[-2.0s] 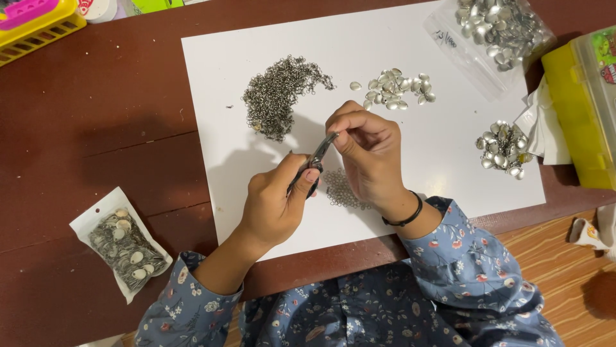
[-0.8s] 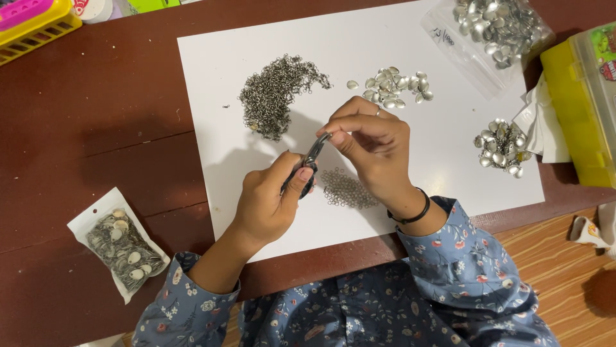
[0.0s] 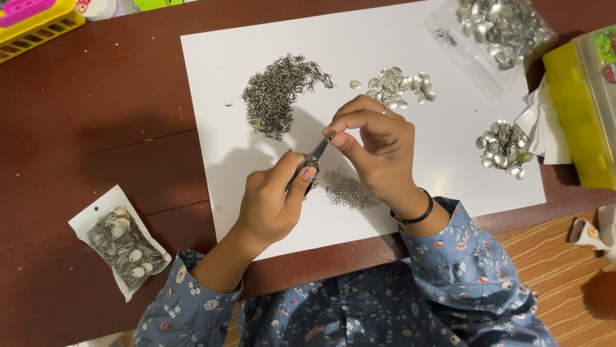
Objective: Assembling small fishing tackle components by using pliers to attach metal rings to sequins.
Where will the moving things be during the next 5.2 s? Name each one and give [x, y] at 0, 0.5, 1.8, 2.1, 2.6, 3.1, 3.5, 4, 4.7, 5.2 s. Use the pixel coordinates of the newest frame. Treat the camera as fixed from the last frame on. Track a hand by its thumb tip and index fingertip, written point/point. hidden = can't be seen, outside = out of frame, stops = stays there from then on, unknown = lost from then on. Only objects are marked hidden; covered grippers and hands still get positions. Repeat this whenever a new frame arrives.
black-handled pliers: [311, 161] [310, 158] [311, 158] [306, 152] [299, 145] [303, 143] [301, 142] [299, 142] [307, 158] [311, 169]
small metal ring with swivel: [331, 136] [333, 133] [332, 126] [326, 118] [316, 109] [319, 108] [318, 108] [315, 108] [328, 125] [333, 137]
silver oval sequin: hidden hidden hidden hidden hidden hidden hidden [347, 102] [334, 131] [338, 145]
left hand: [306, 167]/[311, 180] [306, 164]/[314, 166] [308, 164]/[314, 180] [303, 158]/[308, 175] [297, 151]/[303, 168] [300, 150]/[305, 167] [301, 151]/[297, 168] [297, 150]/[302, 167] [304, 164]/[309, 184] [309, 176]/[314, 198]
right hand: [329, 132]/[328, 133] [328, 131]/[328, 131] [327, 128]/[327, 125] [328, 116]/[330, 110] [393, 112]/[406, 97] [390, 109]/[393, 101] [406, 84]/[396, 83] [342, 96]/[347, 95] [335, 128]/[340, 135] [342, 138]/[345, 153]

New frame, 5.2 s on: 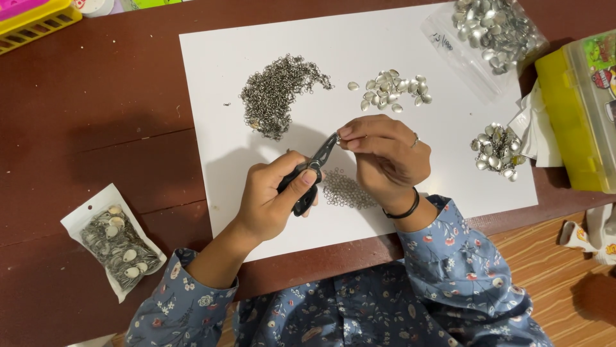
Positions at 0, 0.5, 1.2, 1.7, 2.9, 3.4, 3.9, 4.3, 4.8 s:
black-handled pliers: [314, 165] [312, 168] [315, 176] [302, 157] [294, 155] [291, 151] [289, 152] [291, 150] [351, 130]
small metal ring with swivel: [337, 134] [338, 137] [345, 147] [334, 130] [328, 137] [328, 134] [326, 134] [325, 139] hidden
silver oval sequin: [342, 141] [343, 143] [349, 149] [338, 127] [332, 135] [333, 134] [330, 132] [327, 138] hidden
left hand: [312, 172]/[317, 194] [313, 173]/[317, 196] [312, 182]/[314, 204] [297, 160]/[295, 180] [262, 174]/[275, 171] [249, 171]/[268, 160] [273, 162]/[270, 170] [260, 159]/[271, 145] [347, 134]/[335, 158]
right hand: [345, 135]/[349, 149] [350, 135]/[353, 151] [359, 135]/[356, 156] [332, 125]/[337, 117] [326, 133]/[323, 132] [327, 134]/[320, 133] [326, 130]/[321, 129] [326, 133]/[317, 131] [365, 129]/[366, 125]

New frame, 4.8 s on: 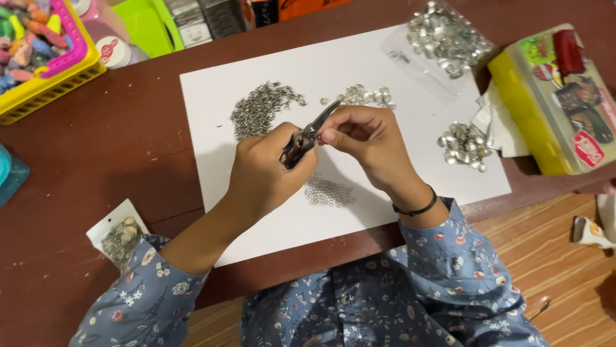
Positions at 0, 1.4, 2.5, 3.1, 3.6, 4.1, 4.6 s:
black-handled pliers: [306, 137] [280, 106] [266, 136] [282, 148] [277, 151] stops
small metal ring with swivel: hidden hidden [294, 102] [298, 116] [291, 123] stops
left hand: [304, 141]/[295, 161] [282, 124]/[272, 120] [266, 145]/[276, 144] [280, 157]/[286, 148] [275, 157]/[284, 152] [274, 159]/[284, 172] [273, 157]/[280, 164]
right hand: [316, 134]/[317, 131] [316, 118]/[315, 105] [298, 104]/[298, 101] [297, 115]/[301, 113] [289, 127]/[295, 122] stops

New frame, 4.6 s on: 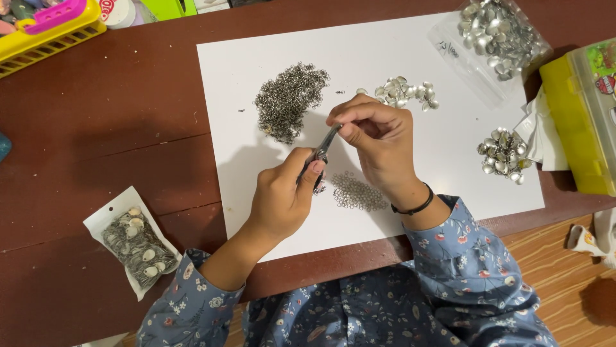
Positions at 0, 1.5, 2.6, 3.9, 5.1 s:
right hand: [335, 126]/[338, 121] [370, 127]/[370, 110] [411, 130]/[414, 123] [414, 114]/[410, 112] [409, 107]/[406, 109]

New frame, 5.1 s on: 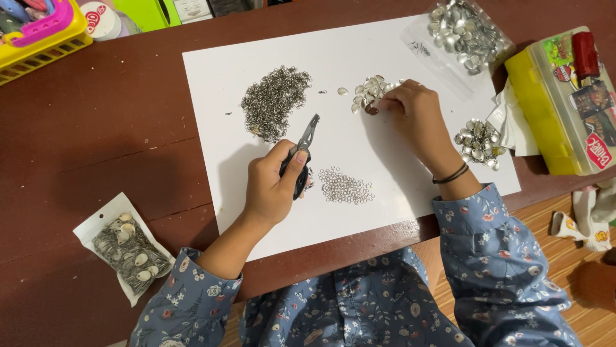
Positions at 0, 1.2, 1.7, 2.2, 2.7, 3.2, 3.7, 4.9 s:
black-handled pliers: [302, 147] [301, 150] [308, 158] [311, 164] stops
small metal ring with swivel: [318, 116] [317, 118] [327, 129] [334, 136] stops
silver oval sequin: hidden [331, 117] [332, 132] [340, 136] [342, 140] [341, 138] [342, 139] [342, 144]
left hand: [301, 152]/[305, 171] [300, 155]/[305, 175] [305, 163]/[309, 184] [310, 171]/[310, 193] stops
right hand: [386, 101]/[383, 103] [330, 119]/[333, 114] [334, 125]/[336, 136] [343, 128]/[343, 140] [343, 126]/[345, 139] [345, 126]/[345, 139] [346, 131]/[345, 146] [349, 132]/[347, 150]

